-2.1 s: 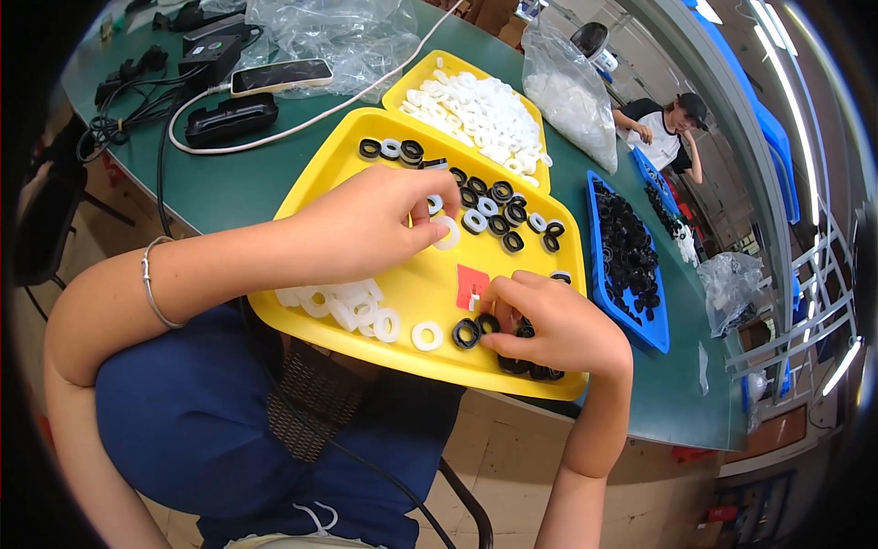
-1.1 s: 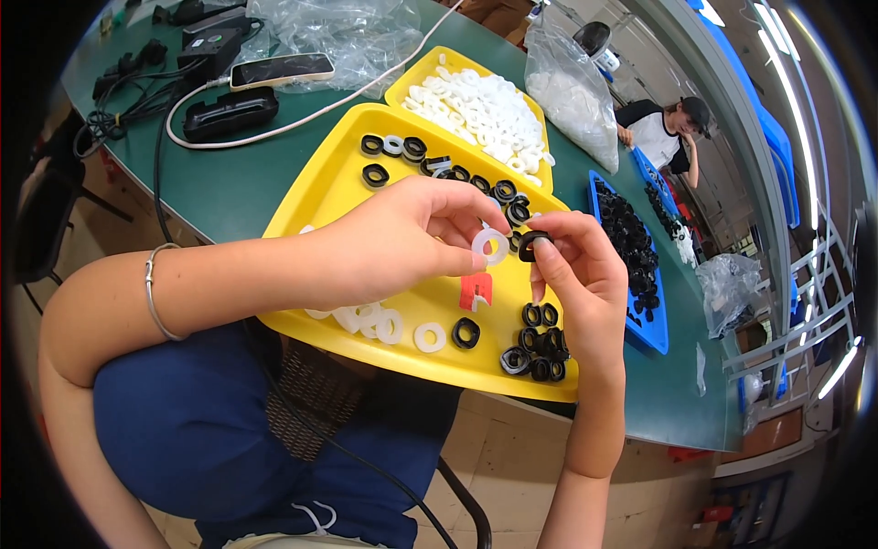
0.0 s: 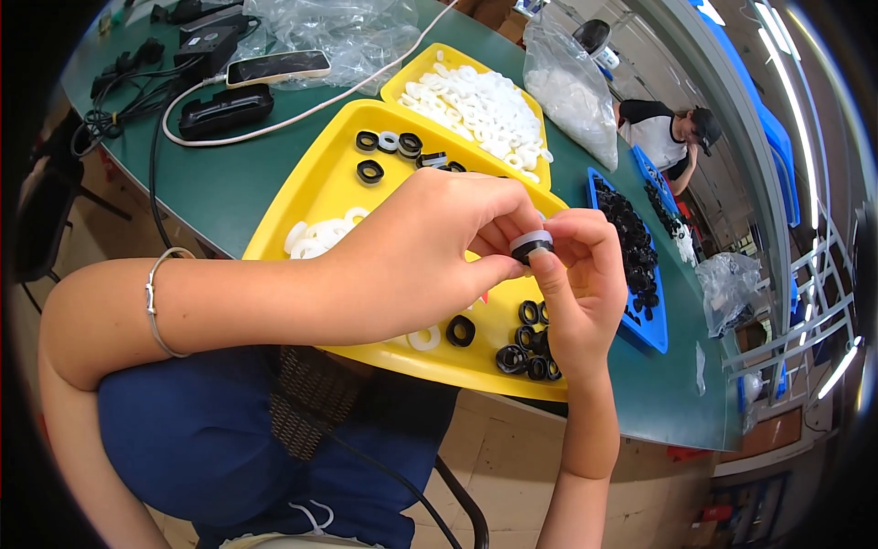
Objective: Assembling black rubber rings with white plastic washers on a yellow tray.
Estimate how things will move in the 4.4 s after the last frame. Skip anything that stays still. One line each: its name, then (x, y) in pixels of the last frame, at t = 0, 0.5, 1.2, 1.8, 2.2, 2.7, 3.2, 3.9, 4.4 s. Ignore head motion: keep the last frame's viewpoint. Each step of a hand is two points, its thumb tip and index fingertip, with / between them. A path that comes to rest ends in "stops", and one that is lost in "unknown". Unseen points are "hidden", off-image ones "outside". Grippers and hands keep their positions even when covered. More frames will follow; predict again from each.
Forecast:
white plastic washer: (531, 239) (539, 261) (482, 213) (442, 182) (434, 179) stops
black rubber ring: (532, 250) (538, 272) (507, 276) hidden hidden hidden hidden hidden hidden
white plastic washer: hidden hidden hidden hidden (367, 218) (438, 220) (494, 226) (537, 234) (521, 240)
black rubber ring: (460, 331) (460, 331) (460, 331) (460, 331) (482, 291) (507, 270) (511, 257) (536, 246) (520, 248)
left hand: (517, 269)/(528, 242) (500, 271)/(511, 253) (472, 286)/(475, 266) (448, 177)/(418, 173) (368, 231)/(357, 208) (450, 206)/(439, 206) (502, 220)/(505, 212) (509, 263)/(527, 231) (491, 253)/(506, 228)
right hand: (524, 253)/(551, 232) (517, 263)/(559, 256) (517, 275)/(515, 255) (457, 332)/(454, 299) (468, 304)/(469, 284) (506, 265)/(514, 249) (520, 252)/(532, 234) (537, 247)/(562, 231) (517, 256)/(532, 241)

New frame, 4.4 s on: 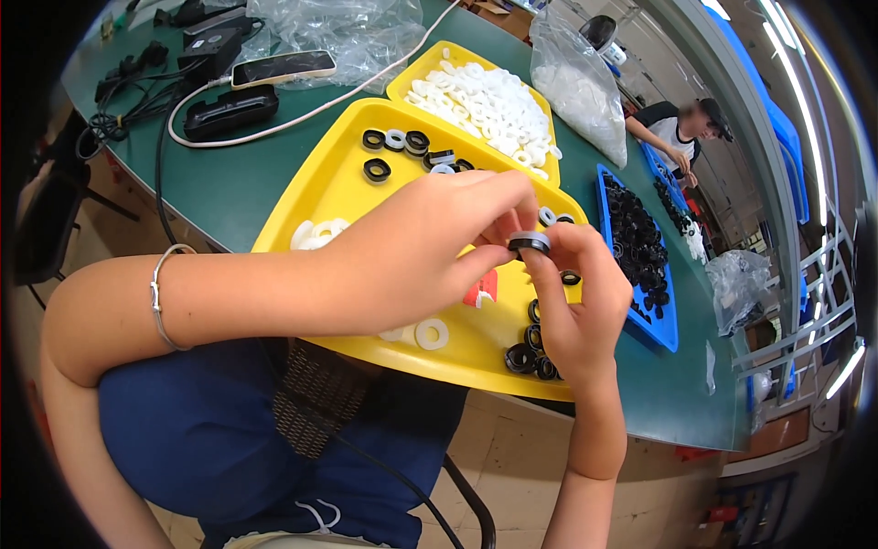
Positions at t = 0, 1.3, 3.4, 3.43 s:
white plastic washer: hidden (389, 269) (490, 232) (493, 235)
left hand: (499, 251)/(514, 226) (401, 301)/(401, 263) (483, 225)/(497, 217) (483, 229)/(496, 222)
right hand: (525, 254)/(541, 239) (530, 304)/(546, 288) (533, 246)/(533, 234) (529, 247)/(531, 235)

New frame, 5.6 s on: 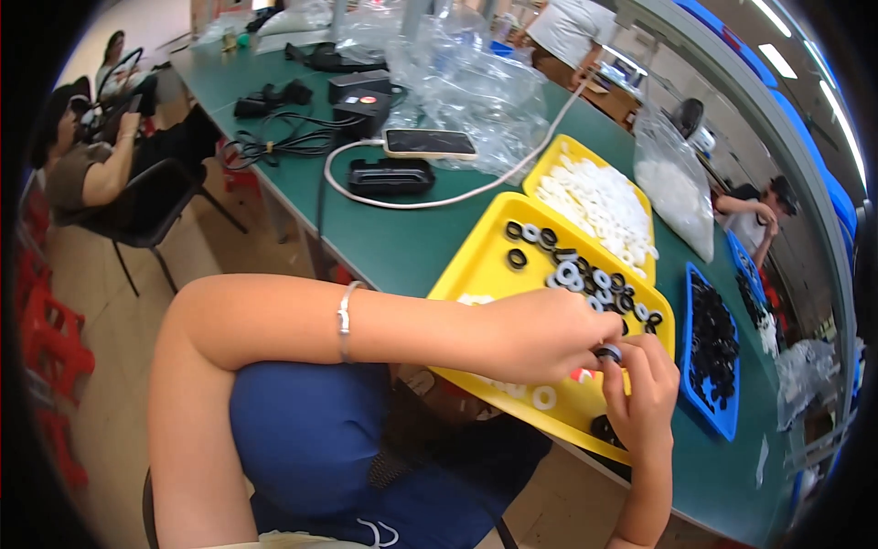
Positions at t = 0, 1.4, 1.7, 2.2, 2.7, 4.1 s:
black rubber ring: (608, 355) (602, 339) stops
white plastic washer: hidden (517, 316) (576, 320) (593, 324) (604, 318) (638, 322)
black rubber ring: hidden (616, 402) (620, 398) (624, 339) (629, 337) (640, 331)
left hand: (583, 355)/(592, 338) (523, 327)/(522, 306) (579, 315)/(579, 323) (591, 329)/(598, 322) (597, 329)/(604, 309) (623, 347)/(642, 316)
right hand: (598, 365)/(613, 354) (623, 350)/(623, 351) (609, 403)/(624, 389) (623, 344)/(622, 327) (626, 341)/(636, 309) (634, 334)/(657, 328)

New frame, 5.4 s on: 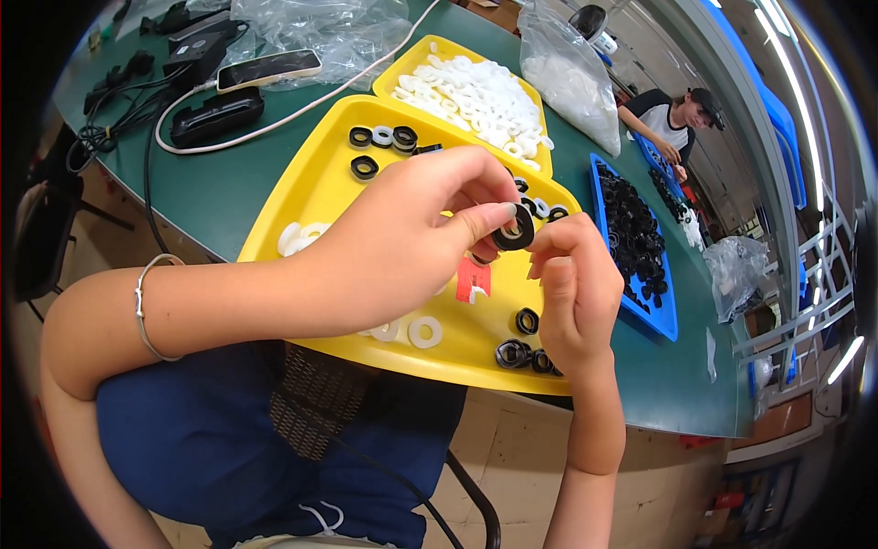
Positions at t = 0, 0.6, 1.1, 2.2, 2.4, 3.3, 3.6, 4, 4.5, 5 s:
white plastic washer: (431, 278) (431, 278) (431, 278) (524, 221) (524, 226) (516, 262) (513, 271) (513, 267) hidden hidden
black rubber ring: (527, 320) (527, 320) hidden (531, 240) (534, 238) (517, 274) (515, 281) (513, 275) hidden hidden
left hand: (508, 226)/(510, 217) (493, 230)/(493, 219) (439, 249)/(442, 227) (522, 269)/(514, 232) (523, 263)/(513, 232) (481, 283)/(494, 257) (489, 291)/(498, 266) (494, 288)/(490, 270) (462, 199)/(443, 198) (392, 245)/(388, 193)
right hand: (506, 259)/(531, 251) (513, 244)/(511, 260) (519, 299)/(530, 291) (540, 234)/(552, 229) (541, 238)/(554, 229) (523, 275)/(527, 248) (532, 285)/(523, 258) (515, 278)/(533, 268) (559, 223)/(564, 222) (551, 273)/(558, 255)

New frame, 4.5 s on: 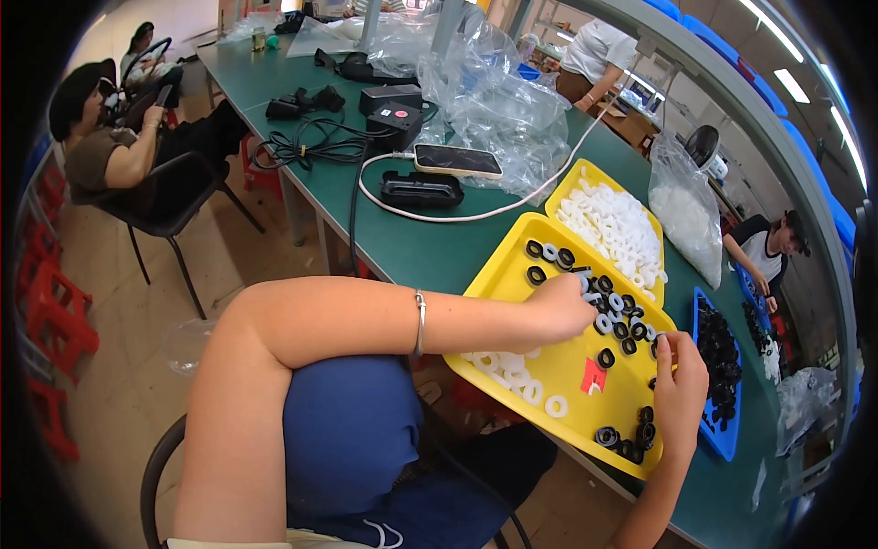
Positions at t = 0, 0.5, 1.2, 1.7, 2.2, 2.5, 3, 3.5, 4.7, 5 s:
black ring with white washer: hidden hidden hidden hidden (635, 345) (644, 359) (653, 340) hidden hidden hidden
white plastic washer: hidden hidden (524, 344) (524, 344) (525, 343) (563, 331) (589, 350) (585, 357) (638, 363) (642, 365)
black rubber ring: hidden hidden hidden hidden hidden hidden (649, 410) (640, 416) (644, 372) (647, 368)
left hand: (598, 315)/(581, 311) (539, 338)/(543, 297) (558, 294)/(557, 291) (580, 315)/(577, 314) (518, 339)/(517, 318) (563, 343)/(559, 329) (593, 352)/(594, 350) (581, 355)/(588, 351) (636, 365)/(640, 358) (639, 367)/(644, 360)
right hand: (661, 345)/(664, 344) (644, 385)/(653, 371) (656, 375)/(654, 370) (647, 378)/(650, 371) (641, 354)/(639, 343) (653, 359)/(638, 341) (655, 347)/(656, 322) (644, 399)/(649, 398) (646, 375)/(655, 359) (641, 372)/(660, 360)

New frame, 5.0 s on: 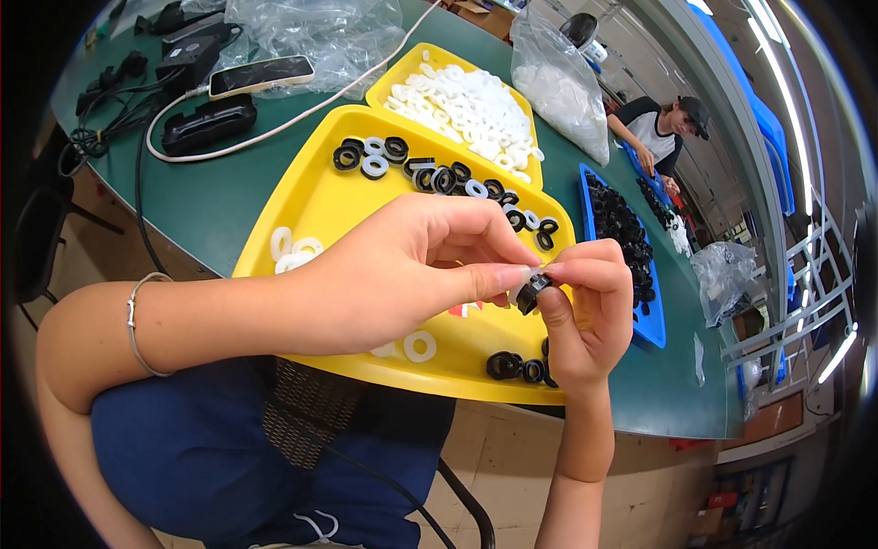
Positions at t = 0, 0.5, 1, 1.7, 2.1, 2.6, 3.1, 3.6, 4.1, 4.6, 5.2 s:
white plastic washer: (525, 280) (513, 279) (495, 260) hidden hidden hidden hidden hidden hidden hidden hidden
black rubber ring: (532, 292) (512, 287) (491, 274) hidden hidden hidden hidden hidden hidden hidden hidden
white plastic washer: hidden hidden hidden (361, 275) (483, 249) (486, 259) (524, 253) (531, 252) (520, 274) (500, 275) (450, 246)
black rubber ring: (503, 365) (503, 365) (503, 365) (500, 364) (525, 285) (524, 271) (536, 263) (531, 265) (520, 285) (502, 286) hidden
left hand: (521, 288)/(527, 273) (483, 297)/(504, 268) (466, 268)/(490, 244) (360, 287)/(363, 261) (489, 247)/(490, 248) (490, 250)/(501, 247) (507, 268)/(525, 243) (497, 280)/(522, 239) (485, 288)/(506, 265) (467, 295)/(490, 270) (415, 319)/(435, 286)
right hand: (528, 286)/(553, 267) (503, 288)/(531, 270) (490, 272)/(507, 263) (494, 365)/(499, 341) (502, 291)/(500, 283) (522, 272)/(522, 243) (534, 266)/(556, 254) (521, 268)/(540, 249) (514, 288)/(532, 274) (484, 297)/(505, 291) (500, 367)/(503, 333)

